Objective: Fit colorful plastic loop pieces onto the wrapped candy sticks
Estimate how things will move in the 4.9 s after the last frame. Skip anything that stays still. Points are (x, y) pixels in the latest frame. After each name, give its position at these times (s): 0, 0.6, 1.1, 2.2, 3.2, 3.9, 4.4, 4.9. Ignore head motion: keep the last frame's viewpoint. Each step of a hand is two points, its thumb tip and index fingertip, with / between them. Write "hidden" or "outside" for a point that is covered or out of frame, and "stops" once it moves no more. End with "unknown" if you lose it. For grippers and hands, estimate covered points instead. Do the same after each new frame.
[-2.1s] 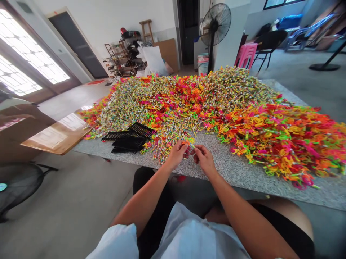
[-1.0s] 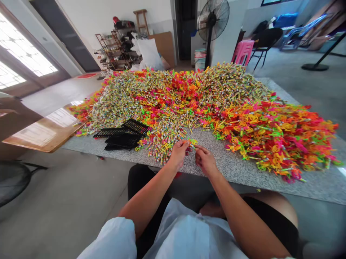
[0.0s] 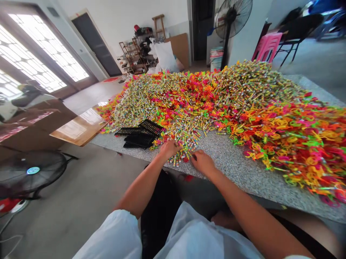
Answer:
wrapped candy stick: (191, 154) (200, 147) (204, 146) (203, 150) (254, 122) hidden hidden hidden
yellow plastic loop: hidden (185, 138) (194, 144) (198, 150) (247, 119) hidden hidden hidden
left hand: (181, 148)/(176, 146) (186, 140)/(185, 135) (198, 143)/(197, 145) (201, 146)/(201, 148) (190, 138)/(189, 138) (220, 128)/(223, 119) (199, 132)/(202, 129) (206, 128)/(204, 128)
right hand: (193, 157)/(193, 156) (201, 147)/(203, 148) (204, 146)/(205, 147) (205, 147)/(205, 149) (255, 120)/(257, 120) (223, 143)/(223, 138) (216, 141)/(214, 139) (230, 155)/(228, 152)

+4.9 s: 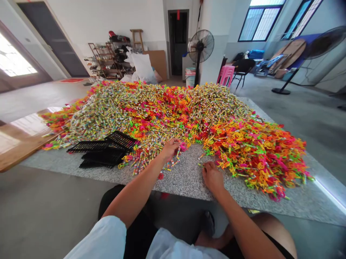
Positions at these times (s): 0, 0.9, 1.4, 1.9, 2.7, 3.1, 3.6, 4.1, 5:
wrapped candy stick: (202, 165) (190, 165) (189, 162) (190, 162) (191, 163) (193, 164) (193, 164) (198, 157) (195, 158)
pink plastic loop: hidden hidden hidden hidden hidden hidden (180, 141) (180, 153) (186, 154)
left hand: (183, 142)/(180, 142) (195, 137)/(194, 133) (191, 140)/(192, 131) (196, 144)/(195, 144) (182, 147)/(183, 149) (190, 152)/(191, 145) (184, 144)/(184, 143) (188, 157)/(186, 152) (190, 160)/(190, 160)
right hand: (205, 168)/(203, 165) (192, 167)/(191, 164) (192, 165)/(191, 163) (193, 165)/(192, 163) (194, 165)/(193, 163) (195, 166)/(195, 164) (195, 166)/(195, 164) (199, 161)/(198, 155) (199, 160)/(199, 159)

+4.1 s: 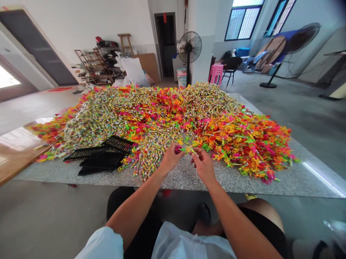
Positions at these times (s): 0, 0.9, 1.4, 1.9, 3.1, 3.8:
wrapped candy stick: (194, 151) (191, 152) (190, 157) (192, 161) (204, 164) (246, 110)
pink plastic loop: (177, 149) (183, 150) (184, 151) (187, 158) (199, 163) (239, 102)
left hand: (185, 152)/(182, 148) (187, 155)/(187, 155) (187, 157)/(187, 157) unknown
right hand: (195, 154)/(194, 150) (194, 154)/(195, 153) (195, 153)/(196, 155) (195, 158)/(196, 159) (206, 163)/(207, 164) (241, 117)/(241, 114)

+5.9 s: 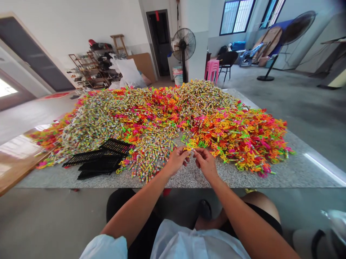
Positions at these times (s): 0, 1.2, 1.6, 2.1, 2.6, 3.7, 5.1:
yellow plastic loop: (191, 145) (190, 148) (190, 149) (191, 151) (207, 126) hidden hidden
wrapped candy stick: (194, 150) (193, 152) (193, 153) (193, 156) (212, 129) hidden hidden
left hand: (191, 152)/(191, 151) (190, 152)/(189, 156) (189, 150)/(189, 155) (189, 152)/(188, 157) (174, 145)/(175, 145) (177, 143)/(180, 140) (175, 155)/(170, 152)
right hand: (196, 152)/(195, 151) (195, 154)/(195, 152) (196, 154)/(195, 153) (194, 159)/(191, 154) (211, 133)/(211, 131) (186, 150)/(187, 150) (182, 154)/(183, 153)

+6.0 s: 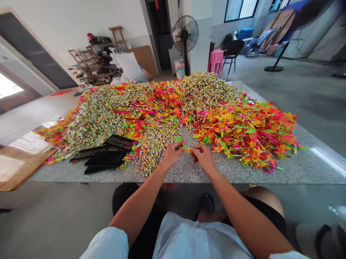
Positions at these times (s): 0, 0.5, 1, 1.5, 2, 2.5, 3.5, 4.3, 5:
wrapped candy stick: (191, 150) (190, 153) (190, 155) (190, 157) (226, 105) hidden hidden hidden hidden
green plastic loop: (183, 145) (186, 146) (186, 153) (204, 129) (225, 99) hidden hidden hidden hidden
orange-yellow plastic loop: hidden hidden hidden hidden hidden hidden (155, 136) (159, 146) (166, 144)
wrapped candy stick: hidden hidden hidden hidden hidden hidden hidden (177, 136) (171, 147)
pink plastic loop: hidden hidden hidden hidden hidden hidden hidden (153, 145) (161, 147)
left hand: (184, 148)/(185, 146) (187, 151)/(188, 148) (188, 154)/(189, 154) (191, 159)/(191, 159) (177, 136)/(178, 133) (187, 122)/(186, 113) (156, 138)/(155, 135) (162, 146)/(162, 151) (165, 146)/(165, 147)

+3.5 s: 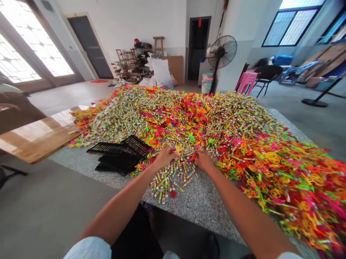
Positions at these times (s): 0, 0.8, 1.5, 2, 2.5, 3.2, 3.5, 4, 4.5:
orange-yellow plastic loop: (177, 150) (181, 165) (191, 167) (199, 172) (202, 175) (205, 176) (206, 179) stops
wrapped candy stick: hidden (200, 157) (197, 174) (206, 179) (208, 182) (210, 185) stops
pink plastic loop: hidden (175, 162) (185, 169) (192, 176) (195, 182) (198, 182) (199, 185) (201, 193) (203, 195)
left hand: (178, 153)/(177, 149) (184, 167)/(182, 172) (189, 171)/(189, 171) (197, 175)/(196, 175) (200, 176)/(198, 177) (202, 177)/(199, 178) (202, 177)/(200, 179) (203, 180)/(204, 182) (207, 186)/(204, 191)
right hand: (197, 157)/(196, 155) (200, 159)/(198, 158) (199, 177)/(198, 173) (206, 181)/(204, 177) (208, 187)/(206, 182) (210, 188)/(209, 182) (210, 191)/(207, 184) (214, 190)/(209, 180) (213, 190)/(209, 181)

